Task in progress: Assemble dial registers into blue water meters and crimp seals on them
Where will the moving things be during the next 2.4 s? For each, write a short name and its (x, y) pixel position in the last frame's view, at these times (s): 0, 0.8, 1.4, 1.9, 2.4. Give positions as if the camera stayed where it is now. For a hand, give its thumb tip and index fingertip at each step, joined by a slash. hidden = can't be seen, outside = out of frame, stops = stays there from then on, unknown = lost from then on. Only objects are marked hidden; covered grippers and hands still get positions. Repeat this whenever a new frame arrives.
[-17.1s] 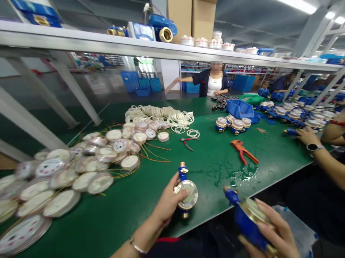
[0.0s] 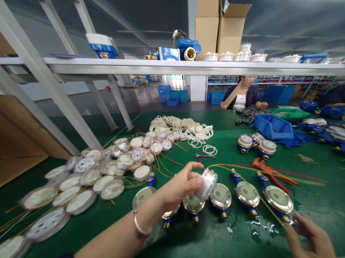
clear and white dial register with wires: (207, 184) (239, 237) (235, 237) (232, 229) (229, 234)
left hand: (206, 177)/(207, 168) (237, 257)/(237, 213) outside/(230, 203) (231, 250)/(226, 221) (225, 242)/(222, 227)
right hand: (276, 230)/(285, 214) (259, 228)/(235, 223) (251, 224)/(222, 222) (251, 233)/(236, 214) (244, 228)/(225, 222)

